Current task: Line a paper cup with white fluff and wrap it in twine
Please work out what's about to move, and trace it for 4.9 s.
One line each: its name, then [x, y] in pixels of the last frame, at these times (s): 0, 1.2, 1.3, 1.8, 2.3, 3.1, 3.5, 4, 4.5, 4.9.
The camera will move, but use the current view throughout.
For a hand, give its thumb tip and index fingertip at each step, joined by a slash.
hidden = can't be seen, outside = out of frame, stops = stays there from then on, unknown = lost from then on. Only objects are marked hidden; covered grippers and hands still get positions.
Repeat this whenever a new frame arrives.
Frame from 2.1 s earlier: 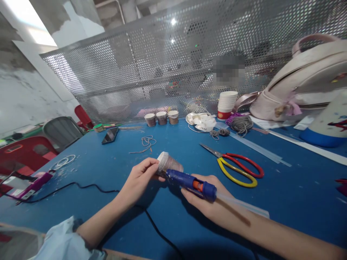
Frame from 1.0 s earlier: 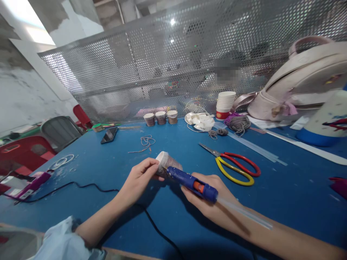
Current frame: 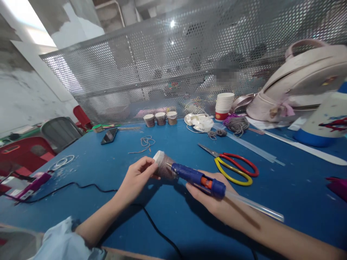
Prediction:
twine-wrapped paper cup: [165, 166] [157, 162] [157, 162] [158, 162] [162, 164] [173, 163] stops
blue hot glue gun: [198, 180] [199, 180] [198, 179] [199, 175] [198, 176] [197, 178] [194, 182] [193, 185] [191, 188] [190, 191]
left hand: [160, 163]/[159, 169] [159, 171]/[162, 171] [160, 173]/[162, 171] [160, 167]/[157, 170] [159, 165]/[164, 157] [166, 159]/[169, 161] [167, 162]/[170, 162] stops
right hand: [187, 183]/[197, 194] [189, 185]/[199, 195] [189, 184]/[199, 194] [191, 182]/[201, 190] [190, 183]/[200, 191] [189, 183]/[199, 191] [188, 186]/[195, 195] [187, 189]/[194, 197] [187, 192]/[193, 198] [189, 197]/[194, 198]

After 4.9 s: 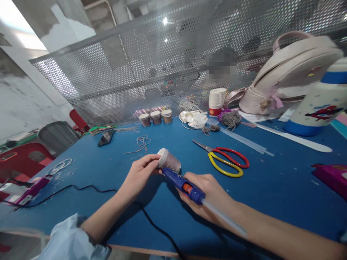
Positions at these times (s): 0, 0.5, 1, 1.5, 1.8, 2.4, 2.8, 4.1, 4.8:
twine-wrapped paper cup: [169, 161] [165, 160] [164, 165] [167, 167] [168, 168] [167, 168] [162, 165] [167, 162] [164, 163]
blue hot glue gun: [183, 186] [189, 180] [189, 178] [195, 173] [196, 172] [200, 167] [198, 168] [192, 177] [193, 175]
left hand: [162, 160]/[165, 159] [158, 157]/[161, 157] [160, 167]/[162, 164] [169, 180]/[168, 168] [164, 176]/[169, 171] [165, 183]/[168, 172] [154, 159]/[156, 164] [159, 163]/[163, 165] [161, 165]/[157, 160]
right hand: [182, 191]/[187, 192] [184, 186]/[190, 189] [184, 183]/[189, 186] [187, 178]/[195, 185] [188, 177]/[197, 184] [191, 172]/[198, 179] [187, 175]/[197, 183] [182, 185]/[192, 191] [182, 182]/[192, 187]

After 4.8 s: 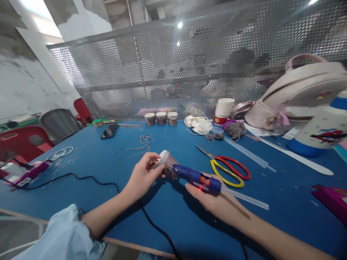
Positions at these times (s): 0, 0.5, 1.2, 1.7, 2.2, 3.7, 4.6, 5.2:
blue hot glue gun: [197, 179] [192, 180] [192, 181] [190, 186] [191, 187] [189, 189] [192, 187] [194, 183]
right hand: [185, 185]/[194, 191] [183, 186]/[190, 190] [182, 187]/[193, 195] [182, 189]/[190, 199] [183, 188]/[193, 198] [183, 192]/[191, 200] [184, 190]/[194, 199] [186, 186]/[196, 195]

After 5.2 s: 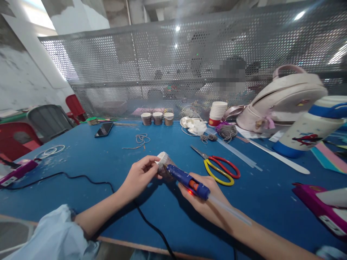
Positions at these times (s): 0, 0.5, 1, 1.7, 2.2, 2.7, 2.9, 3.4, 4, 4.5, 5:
twine-wrapped paper cup: [166, 165] [162, 168] [158, 165] [156, 166] [158, 168] [157, 166] [160, 168] [163, 170] [162, 170] [162, 169] [158, 172]
blue hot glue gun: [188, 181] [193, 175] [192, 176] [193, 176] [189, 178] [196, 166] [197, 167] [200, 167] [199, 167] stops
left hand: [160, 164]/[162, 162] [157, 161]/[157, 164] [160, 171]/[159, 173] [157, 170]/[153, 175] [156, 173]/[150, 181] [155, 175]/[154, 168] [158, 161]/[150, 173] [159, 164]/[154, 168] [160, 166]/[156, 169] [147, 157]/[151, 162] [129, 148]/[132, 152]
right hand: [181, 184]/[189, 193] [183, 179]/[193, 188] [182, 180]/[188, 188] [184, 179]/[189, 188] [183, 182]/[189, 190] [189, 172]/[201, 183] [190, 173]/[203, 186] [191, 175]/[206, 189] [191, 174]/[204, 187] [192, 174]/[204, 183] [190, 174]/[200, 185]

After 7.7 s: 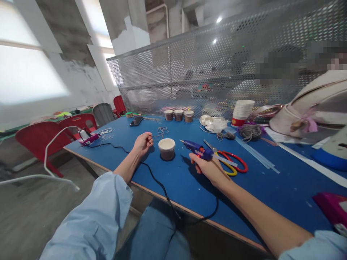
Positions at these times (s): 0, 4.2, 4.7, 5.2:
blue hot glue gun: [198, 149] hidden [204, 166] [203, 165]
left hand: [151, 131]/[153, 131] [172, 148]/[178, 142] [128, 135]/[124, 132] [130, 133]/[126, 131]

